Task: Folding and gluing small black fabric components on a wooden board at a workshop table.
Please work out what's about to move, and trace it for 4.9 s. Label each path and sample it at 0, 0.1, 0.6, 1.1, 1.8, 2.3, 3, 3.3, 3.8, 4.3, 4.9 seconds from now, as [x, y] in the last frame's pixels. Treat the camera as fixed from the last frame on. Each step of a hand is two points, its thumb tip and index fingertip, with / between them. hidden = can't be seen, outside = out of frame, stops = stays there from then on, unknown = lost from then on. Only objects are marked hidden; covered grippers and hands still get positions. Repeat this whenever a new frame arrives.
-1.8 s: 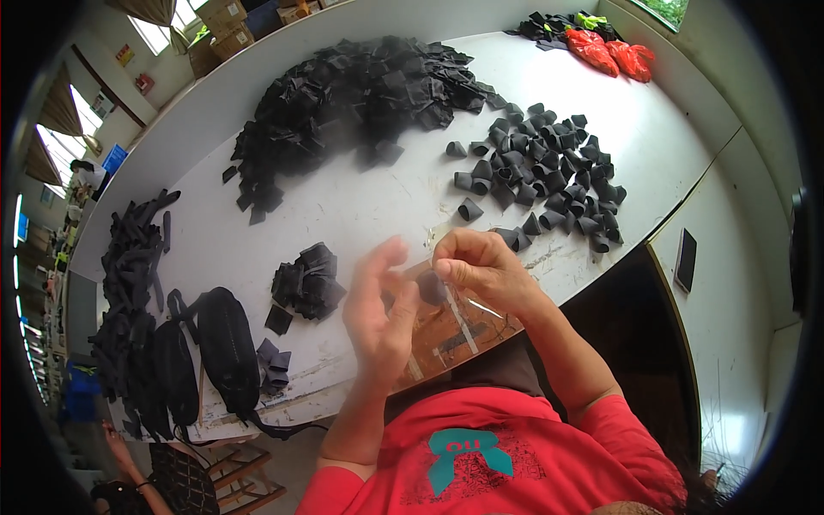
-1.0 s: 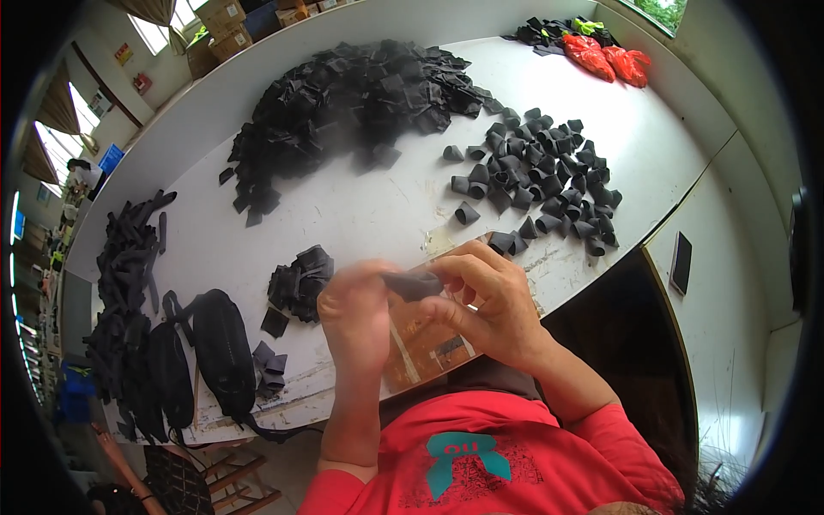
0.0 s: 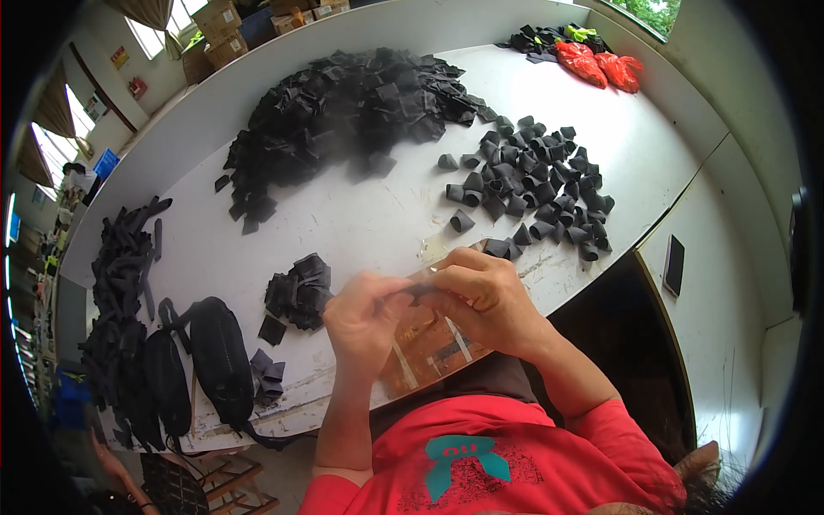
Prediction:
black fabric piece: [420, 290] [423, 287] [440, 290] [434, 290] [440, 288] [439, 287] [425, 285] [430, 286] [434, 287] [433, 285] [448, 284]
left hand: [411, 294]/[409, 283] [410, 291]/[408, 282] [427, 290]/[427, 277] [427, 290]/[430, 280] [422, 289]/[424, 278] [429, 283]/[420, 279] [400, 289]/[401, 271] [415, 291]/[421, 270] [422, 290]/[427, 275] [416, 288]/[422, 277] [429, 283]/[433, 275]

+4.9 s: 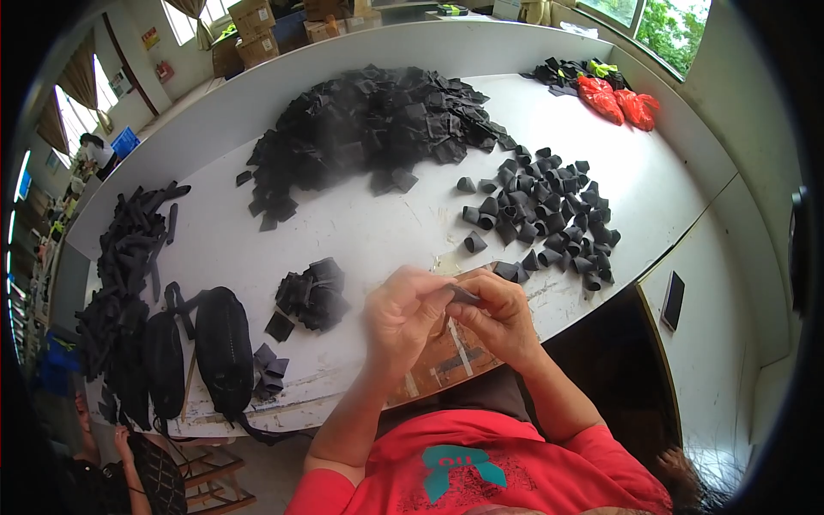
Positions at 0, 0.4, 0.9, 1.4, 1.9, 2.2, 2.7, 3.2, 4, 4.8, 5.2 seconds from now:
black fabric piece: [461, 295] [472, 277] [263, 359] [270, 365] [277, 371] stops
black fabric piece: hidden hidden hidden [280, 315] [391, 352] [422, 358] [435, 368] [438, 347] [440, 310] [442, 300] [427, 291]
left hand: [444, 292]/[449, 284] [443, 288]/[436, 279] [268, 364]/[257, 361] [287, 322]/[283, 322] [386, 364]/[388, 356] [394, 359]/[403, 351] [421, 360]/[424, 361] [431, 349]/[428, 344] [422, 312]/[424, 291] [427, 297]/[419, 274] [402, 288]/[405, 281]
right hand: [449, 309]/[453, 300] [482, 292]/[479, 274] [437, 351]/[432, 342] [437, 374]/[433, 367] [396, 350]/[389, 339] [430, 347]/[424, 334] [435, 362]/[437, 342] [448, 350]/[446, 344] [459, 275]/[457, 304] [445, 284]/[451, 307] [441, 316]/[456, 287]

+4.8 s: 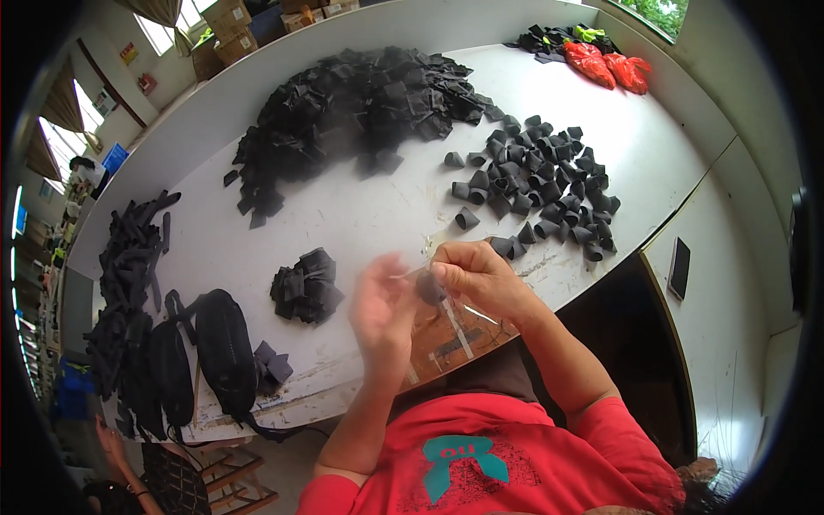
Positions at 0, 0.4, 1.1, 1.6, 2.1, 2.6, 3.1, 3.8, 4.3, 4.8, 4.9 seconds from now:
black fabric piece: [430, 286] [410, 279] [429, 287] [426, 279] hidden hidden hidden hidden hidden hidden hidden
black fabric piece: hidden hidden hidden hidden [380, 302] [434, 329] [433, 335] [437, 341] [422, 290] [437, 290] [441, 291]
left hand: [414, 283]/[404, 260] [382, 278]/[386, 270] [420, 285]/[422, 272] [409, 282]/[410, 269] [387, 314]/[385, 310] [403, 334]/[406, 329] [420, 339]/[420, 335] [427, 346]/[420, 325] [399, 286]/[406, 272] [430, 284]/[429, 263] [427, 286]/[426, 274]
right hand: [432, 268]/[441, 292] [429, 303]/[442, 271] [440, 303]/[444, 288] [442, 284]/[451, 280] [485, 289]/[491, 277] [443, 339]/[446, 327] [439, 354]/[448, 328] [449, 331]/[446, 331] [433, 261]/[437, 287] [440, 301]/[449, 267] [429, 314]/[442, 272]

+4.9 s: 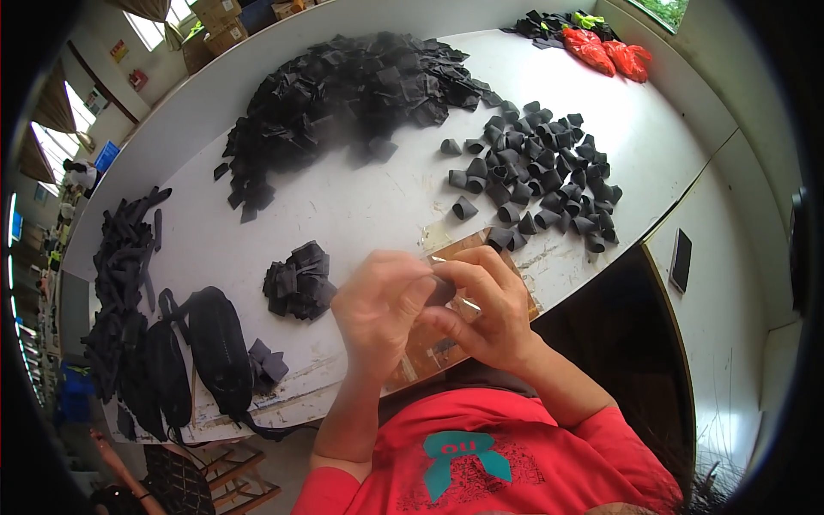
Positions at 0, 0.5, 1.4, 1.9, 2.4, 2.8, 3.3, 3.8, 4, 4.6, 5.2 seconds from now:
black fabric piece: [439, 290] [416, 289] [438, 277] [503, 235] hidden hidden hidden hidden hidden hidden hidden
black fabric piece: hidden hidden hidden hidden hidden hidden [391, 318] [429, 324] [431, 321] [424, 319] [434, 335]
small heap of black fabric squares: [299, 282] [299, 282] [299, 282] [294, 279] [321, 294] [314, 298] [321, 305] stops
left hand: [424, 285]/[423, 271] [385, 290]/[390, 282] [433, 280]/[424, 274] [329, 280]/[303, 264] [343, 320]/[333, 290] [347, 274]/[342, 272] [384, 308]/[389, 303] [419, 319]/[419, 322] [422, 320]/[423, 322] [410, 320]/[404, 314] [417, 328]/[416, 320]
right hand: [427, 314]/[440, 269] [432, 293]/[436, 281] [447, 280]/[448, 278] [504, 222]/[507, 214] [482, 264]/[483, 257] [482, 265]/[484, 260] [427, 330]/[443, 319] [434, 335]/[448, 341] [438, 342]/[450, 340] [438, 323]/[438, 319] [447, 322]/[446, 335]

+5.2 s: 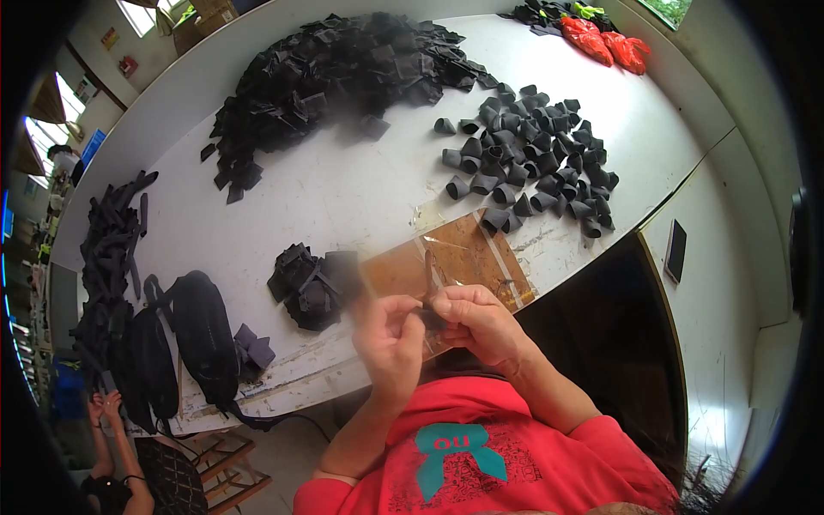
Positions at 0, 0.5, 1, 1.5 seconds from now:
black fabric piece: [429, 318] [428, 267] [428, 255] [438, 261]
left hand: [410, 311]/[410, 302] [396, 265]/[398, 251] [414, 252]/[419, 241] [426, 262]/[424, 238]
right hand: [443, 304]/[442, 318] [432, 243]/[434, 274] [425, 277]/[434, 247] [431, 274]/[436, 245]

